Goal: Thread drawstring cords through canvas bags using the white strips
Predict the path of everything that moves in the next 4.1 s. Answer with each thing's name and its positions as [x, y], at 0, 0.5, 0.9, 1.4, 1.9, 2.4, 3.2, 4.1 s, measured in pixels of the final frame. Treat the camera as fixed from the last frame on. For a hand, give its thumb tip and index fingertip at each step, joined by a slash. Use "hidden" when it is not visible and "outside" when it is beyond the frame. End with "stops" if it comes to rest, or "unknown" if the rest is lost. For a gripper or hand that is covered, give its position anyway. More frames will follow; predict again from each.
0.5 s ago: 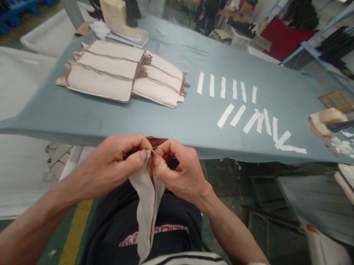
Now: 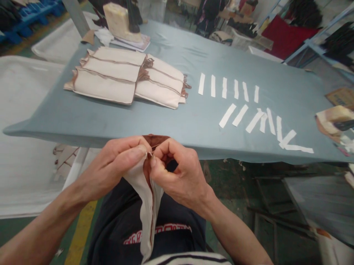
cream canvas bag with brown lining: [148, 193] [146, 190] [148, 191] [153, 188] [152, 194] [151, 194] [146, 194] [136, 189]
left hand: [149, 154]/[139, 166] [143, 161]/[135, 169] [139, 159]/[132, 171] [146, 160]/[140, 172] [149, 161]/[142, 174] [148, 161]/[140, 170] [145, 158]/[125, 172] [133, 136]/[115, 159]
right hand: [154, 162]/[157, 166] [154, 159]/[155, 168] [145, 160]/[142, 163] [157, 152]/[161, 167] [158, 158]/[159, 163] [156, 155]/[156, 161] [142, 164]/[155, 162] [123, 156]/[147, 151]

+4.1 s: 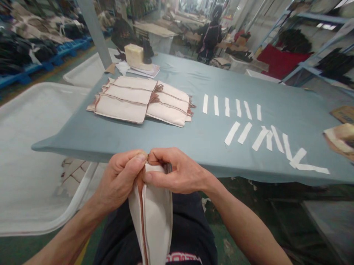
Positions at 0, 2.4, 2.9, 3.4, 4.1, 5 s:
cream canvas bag with brown lining: [152, 210] hidden [164, 193] [164, 205] [165, 212] [170, 209]
white fabric strip: [232, 133] [223, 122] [192, 142] [168, 177] [178, 171] [178, 162]
right hand: [141, 176]/[162, 171] [214, 126]/[214, 134] [179, 156]/[190, 161] [177, 186]/[186, 189] [166, 172]/[167, 172] [174, 174]/[163, 172]

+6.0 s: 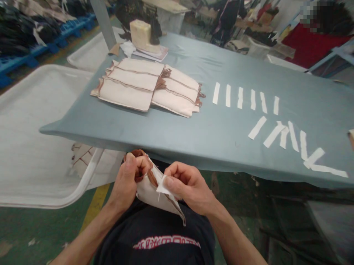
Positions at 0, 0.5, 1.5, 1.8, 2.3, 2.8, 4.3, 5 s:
cream canvas bag with brown lining: [150, 190] [147, 185] [162, 178] [162, 179] [159, 180] [157, 181] [156, 174] [149, 176]
white fabric strip: [163, 185] [160, 183] [167, 168] [167, 168] [164, 166] [163, 166] [168, 165] [165, 179]
left hand: [136, 152]/[141, 180] [147, 168]/[147, 183] [162, 160]/[154, 179] [164, 162]/[161, 176] [165, 160]/[159, 173] [158, 166]/[159, 171] [161, 168]/[163, 170] [159, 155]/[155, 160]
right hand: [159, 178]/[165, 183] [157, 177]/[164, 185] [168, 162]/[170, 169] [164, 161]/[170, 169] [161, 160]/[168, 166] [157, 162]/[167, 167] [156, 166]/[166, 169] [164, 187]/[176, 200]

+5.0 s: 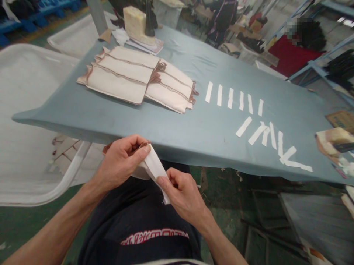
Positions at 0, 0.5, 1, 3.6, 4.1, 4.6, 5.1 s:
cream canvas bag with brown lining: [141, 168] [143, 185] [147, 186] [151, 186] [165, 193] [153, 194] [152, 194]
white fabric strip: [157, 171] [151, 208] [154, 212] [157, 213] [160, 223] [161, 224] [157, 222]
left hand: [151, 147]/[147, 152] [153, 157]/[148, 162] [151, 159]/[146, 169] [149, 162]/[141, 165] [165, 165]/[141, 175] [158, 172]/[136, 188] [155, 170]/[143, 185]
right hand: [156, 179]/[167, 192] [169, 162]/[166, 145] [152, 163]/[160, 161] [170, 167]/[171, 174] [170, 169]/[172, 177] [160, 186]/[168, 182] [164, 179]/[162, 181]

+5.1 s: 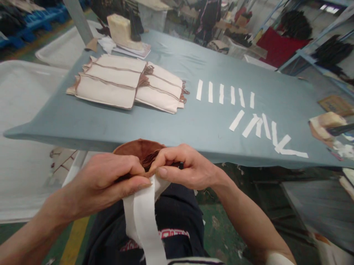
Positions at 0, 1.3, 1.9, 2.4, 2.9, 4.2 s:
cream canvas bag with brown lining: [141, 195] [108, 206] [116, 208] [118, 167] [94, 153] [121, 179]
white fabric strip: [147, 221] [62, 218] hidden hidden hidden hidden
left hand: [144, 171]/[133, 187] [62, 157]/[55, 173] unknown
right hand: [151, 179]/[152, 181] [133, 195]/[152, 175] [155, 178]/[176, 197] [149, 173]/[146, 177] [155, 175]/[148, 164] [178, 176]/[178, 188]

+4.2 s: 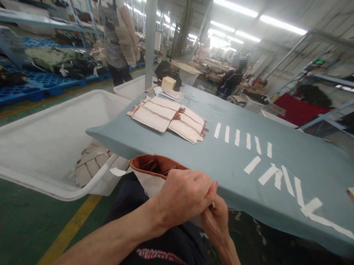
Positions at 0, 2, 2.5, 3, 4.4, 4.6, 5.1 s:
cream canvas bag with brown lining: [158, 177] [136, 167] hidden hidden hidden hidden hidden
cream canvas bag with brown seams: [155, 114] [155, 114] [155, 114] [155, 114] [159, 143] [157, 146] [163, 180]
cream canvas bag with brown seams: hidden hidden hidden hidden [152, 88] [152, 88] [165, 120]
left hand: [211, 176]/[204, 194] [130, 162]/[123, 171] unknown

